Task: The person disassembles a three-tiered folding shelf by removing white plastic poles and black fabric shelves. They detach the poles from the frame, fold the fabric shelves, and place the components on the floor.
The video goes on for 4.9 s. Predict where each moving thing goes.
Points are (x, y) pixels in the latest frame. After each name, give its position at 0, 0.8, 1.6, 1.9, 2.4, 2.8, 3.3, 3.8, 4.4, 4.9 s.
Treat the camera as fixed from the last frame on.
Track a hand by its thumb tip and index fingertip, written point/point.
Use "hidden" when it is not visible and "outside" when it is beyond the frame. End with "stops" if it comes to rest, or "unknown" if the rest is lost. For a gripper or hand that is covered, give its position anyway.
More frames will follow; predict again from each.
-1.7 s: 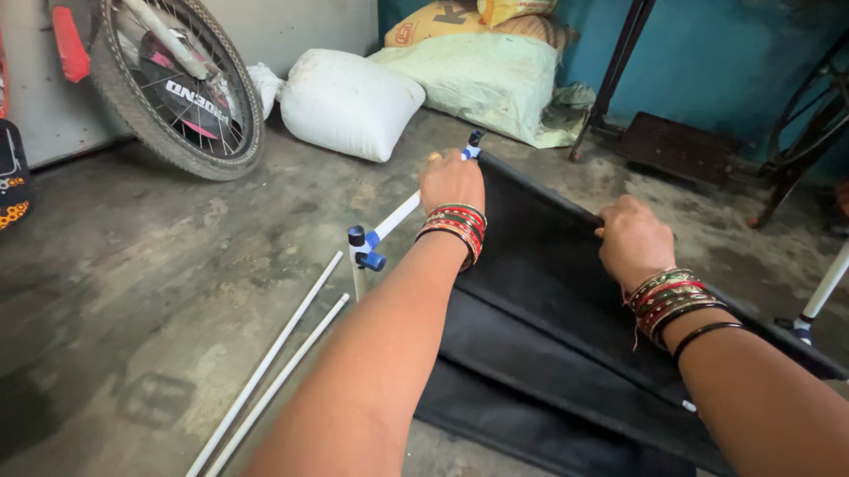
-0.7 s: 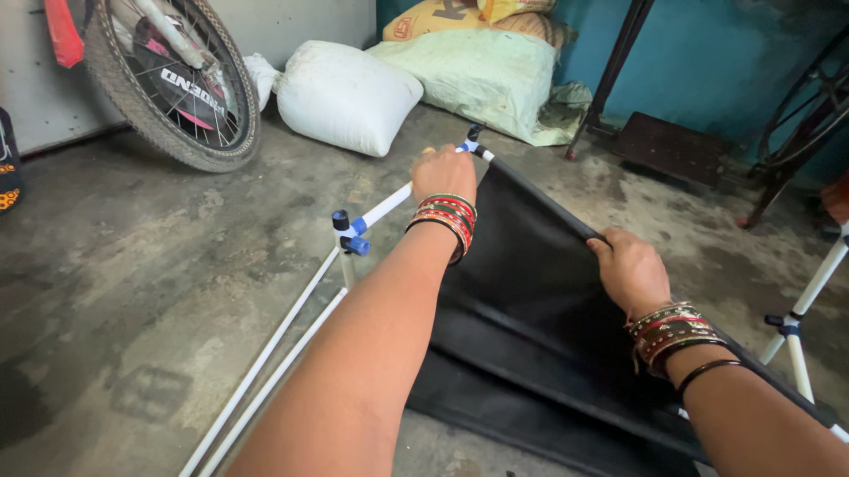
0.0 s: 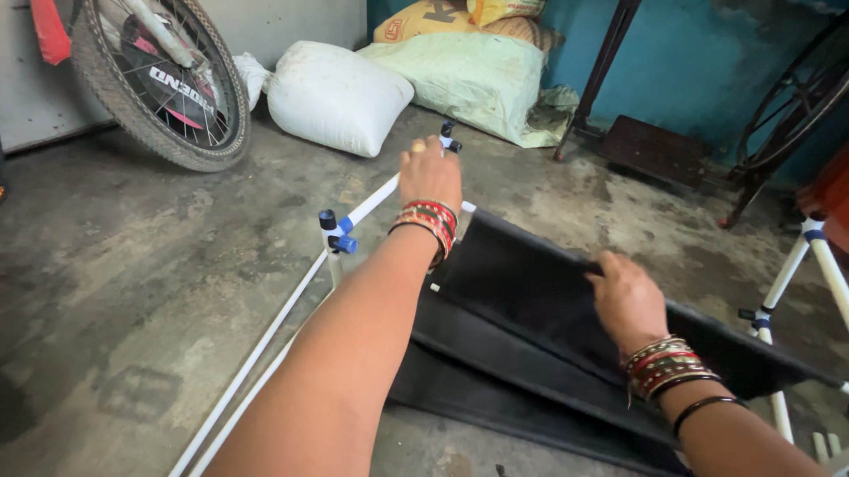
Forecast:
black fabric shelf: (570, 311) hidden hidden outside hidden hidden (434, 191) (425, 194) (213, 118) hidden
pair of white plastic poles: hidden hidden hidden hidden hidden hidden outside outside (837, 411) outside
left hand: (446, 167)/(447, 166) (516, 217)/(508, 208) (704, 156)/(675, 131) (511, 88)/(484, 84) (421, 138)/(418, 176) (503, 149)/(504, 144) (379, 125)/(370, 118) (377, 136)/(376, 148) (239, 130)/(248, 144) (619, 264)/(600, 238)
right hand: (591, 276)/(601, 267) outside (720, 377)/(760, 269) (718, 460)/(805, 397) (789, 470)/outside outside/(784, 470) outside outside outside outside

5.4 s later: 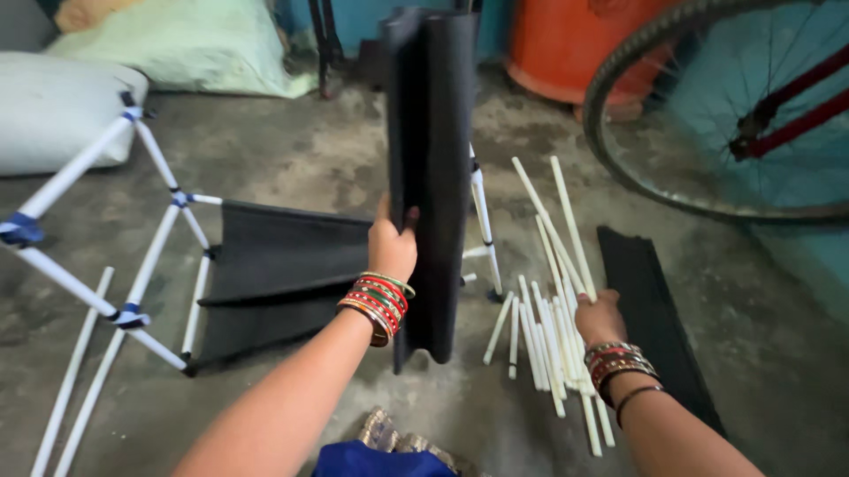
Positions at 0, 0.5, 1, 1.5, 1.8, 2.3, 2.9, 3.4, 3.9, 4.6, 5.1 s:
black fabric shelf: (430, 186) (562, 210) (584, 229) (649, 210) (648, 226) (650, 305) (593, 346) stops
black fabric shelf: (312, 254) (312, 254) (312, 254) (312, 254) (312, 254) (312, 254) (327, 255) (316, 250) (323, 245) (324, 266) (308, 272)
pair of white plastic poles: (568, 245) (567, 299) (566, 293) (566, 293) (566, 293) (566, 293) hidden hidden hidden hidden hidden
white pole side frame with connectors: (482, 212) (482, 212) (482, 212) (482, 212) (482, 212) (482, 212) (482, 212) (471, 203) (468, 205) (504, 207) (539, 218)
left hand: (412, 208)/(402, 192) (493, 244)/(488, 229) (510, 259)/(512, 234) (576, 254)/(551, 211) (548, 270)/(534, 236) (508, 276)/(496, 249) (422, 281)/(411, 259) (454, 249)/(448, 227) (429, 287)/(444, 258) (473, 268)/(479, 269) (423, 289)/(431, 281)
right hand: (583, 296)/(602, 296) (569, 336)/(576, 314) (547, 300)/(562, 278) (564, 249)/(593, 235) (663, 285)/(681, 253) (643, 315)/(670, 288) (477, 261)/(497, 228) (490, 191)/(499, 190) (467, 214)/(471, 211) (520, 238)/(520, 240) (555, 248)/(556, 248)

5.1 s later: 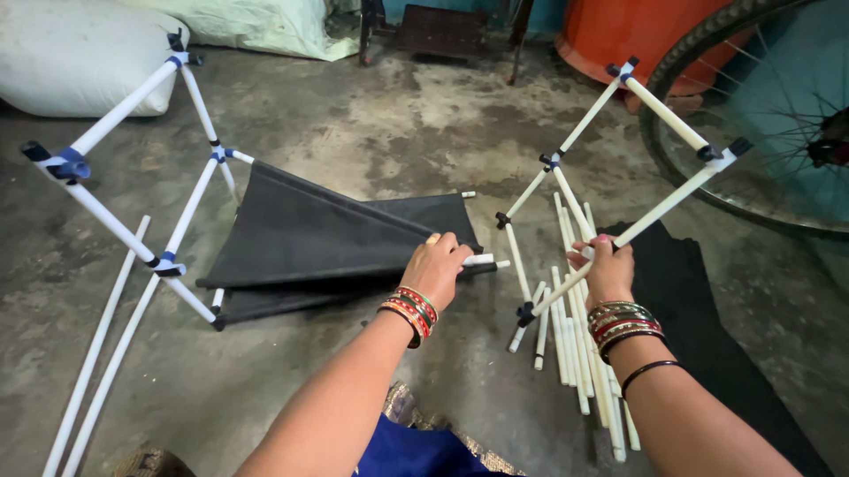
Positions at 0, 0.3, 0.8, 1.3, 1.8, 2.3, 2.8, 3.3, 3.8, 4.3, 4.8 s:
black fabric shelf: (338, 238) (328, 225) (327, 236) (307, 237) (320, 250) (329, 241) (348, 228) (358, 216) (403, 225) (377, 149) (403, 208)
white pole side frame with connectors: (584, 205) (597, 236) (587, 282) (578, 287) stops
left hand: (457, 267)/(466, 260) (429, 273)/(437, 268) (423, 288)/(434, 284) (409, 277)/(414, 270) (242, 190)/(247, 171) (194, 139)/(184, 133) (189, 145)/(195, 147) (297, 224)/(278, 234) (379, 199)/(386, 200) (360, 136)/(354, 144) (343, 186)/(354, 194)
right hand: (600, 239)/(599, 239) (607, 273)/(599, 273) (594, 301)/(585, 307) (436, 247)/(434, 255) (432, 248)/(436, 241) (334, 192)/(332, 174) (369, 189)/(375, 175) (394, 192)/(397, 177) (408, 202)/(406, 183) (513, 210)/(517, 190) (656, 224)/(634, 234)

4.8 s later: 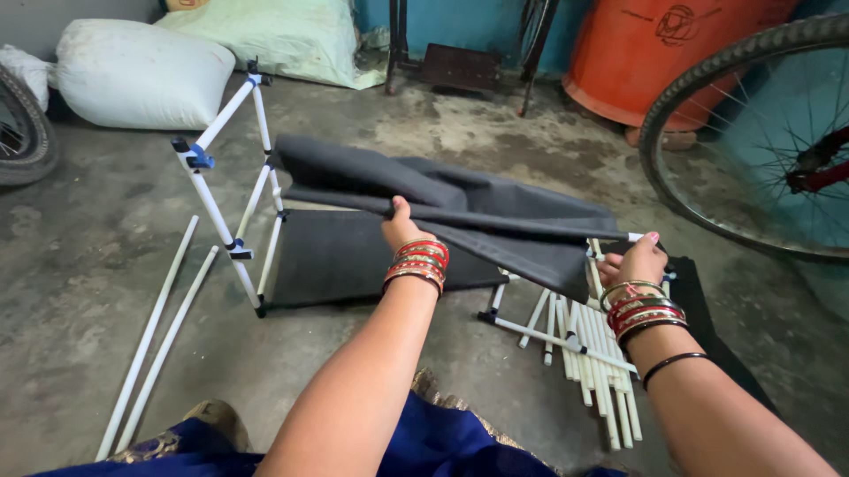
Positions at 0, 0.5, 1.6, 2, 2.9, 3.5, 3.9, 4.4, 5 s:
black fabric shelf: (444, 212) (429, 222) (402, 218) (402, 224) (342, 201) (440, 208) (503, 227) (520, 250) (548, 303)
pair of white plastic poles: (624, 238) (593, 262) (591, 293) (581, 285) (637, 310) (525, 189) (513, 184) (550, 211) (562, 229)
left hand: (393, 193)/(399, 201) (366, 211)/(375, 215) (348, 213)/(359, 224) (357, 227)/(364, 229) (282, 193)/(284, 196) (431, 203)/(412, 203) (514, 234)/(501, 230) (501, 274)/(498, 256) (524, 331)/(529, 305)
right hand: (653, 235)/(635, 245) (606, 260)/(605, 258) (709, 294)/(679, 310) (553, 302)/(570, 252) (695, 356)/(698, 357) (556, 282)/(553, 276) (523, 270)/(525, 265) (570, 307)/(567, 302) (572, 331)/(577, 324)

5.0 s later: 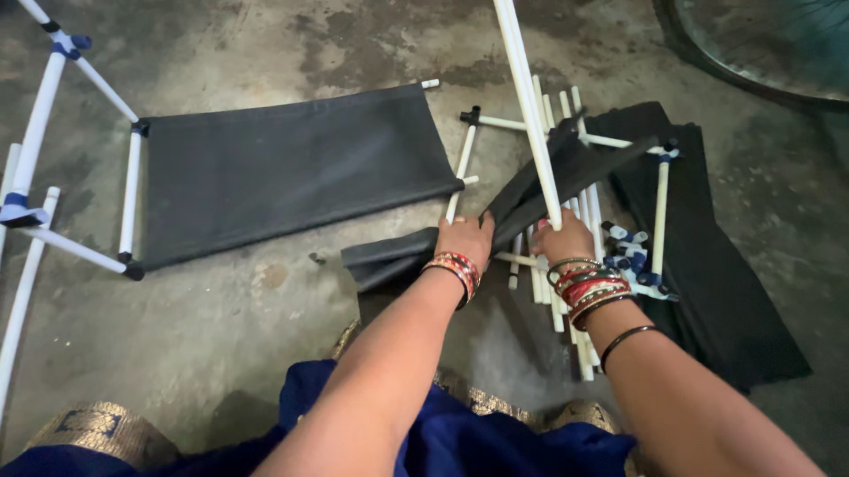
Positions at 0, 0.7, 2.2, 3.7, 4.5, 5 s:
black fabric shelf: (511, 205) (526, 162) (494, 151) (447, 151) (614, 148) (702, 187)
pair of white plastic poles: (528, 99) (632, 82) (581, 164) (569, 212) stops
white pole side frame with connectors: (560, 196) (599, 136) (512, 155) stops
left hand: (480, 245)/(487, 211) (505, 197)/(517, 183) (513, 163)/(501, 135) (409, 183)/(423, 161) (452, 182)/(495, 139) (425, 196)/(446, 162)
right hand: (540, 237)/(548, 226) (604, 166)/(609, 163) (595, 259)/(614, 239) (543, 200)/(528, 217) (643, 201)/(665, 179) (727, 235)/(781, 211)

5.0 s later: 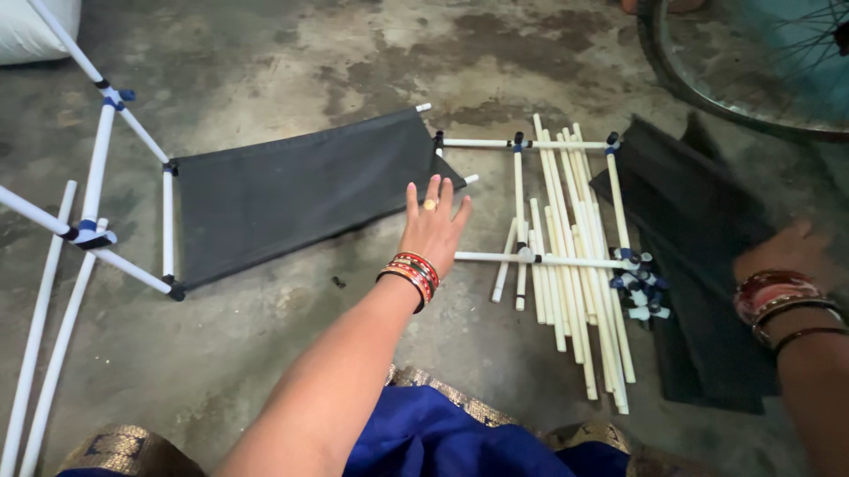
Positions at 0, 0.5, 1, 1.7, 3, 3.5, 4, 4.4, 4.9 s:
black fabric shelf: (710, 219) (723, 250) (723, 250) hidden hidden hidden hidden hidden hidden
black fabric shelf: (312, 192) (312, 192) (312, 192) (312, 192) (312, 192) (310, 158) stops
left hand: (447, 227)/(466, 196) (434, 227)/(448, 198) (286, 229)/(280, 199) (197, 254)/(202, 230) (185, 249)/(181, 250) (182, 250)/(176, 252) (182, 248)/(179, 253) (190, 247)/(187, 251) (194, 244)/(188, 243)
right hand: (738, 264)/(789, 241) (618, 255)/(636, 211) (433, 248)/(420, 203) (337, 226)/(321, 195) (292, 228)/(270, 203) (267, 225)/(263, 223) (266, 224)/(259, 220) (272, 222)/(264, 217) (218, 255)/(184, 238)

